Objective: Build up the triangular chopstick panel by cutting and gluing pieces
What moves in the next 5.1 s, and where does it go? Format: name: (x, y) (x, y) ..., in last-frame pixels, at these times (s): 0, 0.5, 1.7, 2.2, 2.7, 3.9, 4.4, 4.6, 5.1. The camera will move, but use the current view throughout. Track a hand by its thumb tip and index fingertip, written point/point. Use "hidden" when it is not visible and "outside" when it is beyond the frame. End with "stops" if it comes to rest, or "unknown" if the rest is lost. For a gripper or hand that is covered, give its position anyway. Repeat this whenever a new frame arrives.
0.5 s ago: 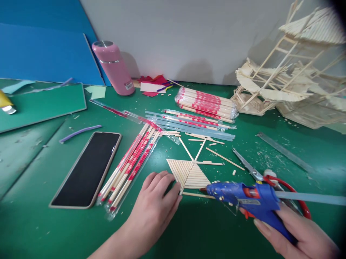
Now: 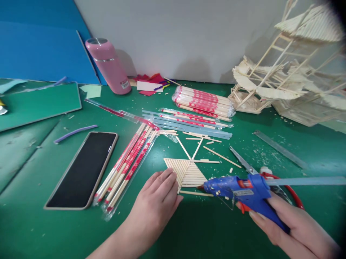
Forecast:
blue hot glue gun: (243, 192) (249, 191) (248, 189) (242, 186) (242, 185) (254, 190) (256, 199) (255, 197) (252, 193)
right hand: (251, 217)/(245, 192) (260, 219)/(251, 193) (264, 218)/(254, 191) (257, 213)/(246, 191) (256, 206)/(245, 191) (270, 218)/(258, 192) (259, 221)/(250, 201) unknown

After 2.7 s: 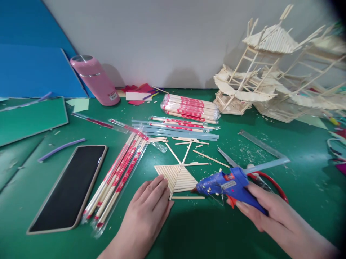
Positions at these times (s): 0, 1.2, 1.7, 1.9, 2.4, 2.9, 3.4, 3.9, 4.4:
blue hot glue gun: (229, 185) (241, 188) (243, 197) (242, 195) (239, 192) (246, 192) stops
right hand: (242, 204)/(233, 190) (256, 214)/(246, 190) (246, 218)/(238, 200) unknown

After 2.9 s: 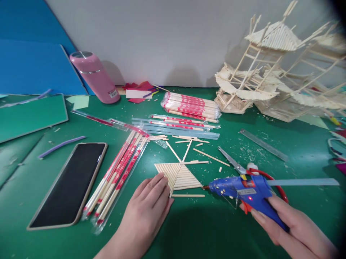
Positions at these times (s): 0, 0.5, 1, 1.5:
right hand: (260, 218)/(252, 193) (255, 213)/(245, 195) unknown

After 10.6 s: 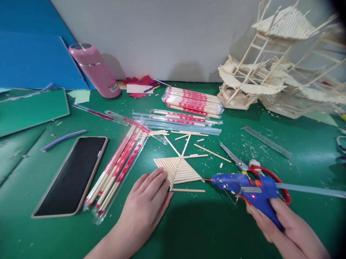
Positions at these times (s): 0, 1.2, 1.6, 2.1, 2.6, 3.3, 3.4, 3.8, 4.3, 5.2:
blue hot glue gun: (250, 189) (267, 151) stops
cut chopstick piece: (188, 191) (187, 191) (186, 193) (184, 187) (184, 185) (189, 183) stops
right hand: (254, 214)/(251, 203) (206, 196)/(201, 196) (199, 192)/(198, 197) (198, 185)/(194, 187) (197, 185)/(193, 186) (208, 184)/(206, 183) (208, 183)/(205, 182) stops

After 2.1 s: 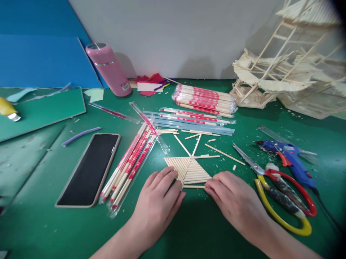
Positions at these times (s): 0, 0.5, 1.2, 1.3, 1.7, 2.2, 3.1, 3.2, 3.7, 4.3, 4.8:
right hand: (210, 187)/(206, 188) (209, 187)/(204, 187) (221, 186)/(218, 184) (220, 185)/(217, 183) (220, 184)/(216, 184) (219, 184)/(215, 183) (219, 185)/(214, 182) (219, 185)/(215, 182) (219, 186)/(215, 182) (219, 184)/(215, 182) (220, 183)/(216, 185)

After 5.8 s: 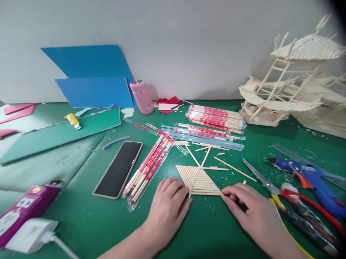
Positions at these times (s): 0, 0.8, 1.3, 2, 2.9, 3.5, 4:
left hand: (189, 196)/(193, 192) (186, 188)/(191, 186) (191, 187)/(196, 184) (191, 185)/(197, 182) (199, 190)/(205, 188) (199, 191)/(205, 190) (174, 186)/(179, 177)
right hand: (224, 197)/(223, 196) (225, 198)/(223, 197) (225, 197)/(222, 196) (226, 196)/(222, 196) (227, 192)/(223, 196) (224, 193)/(227, 190) (248, 192)/(253, 204)

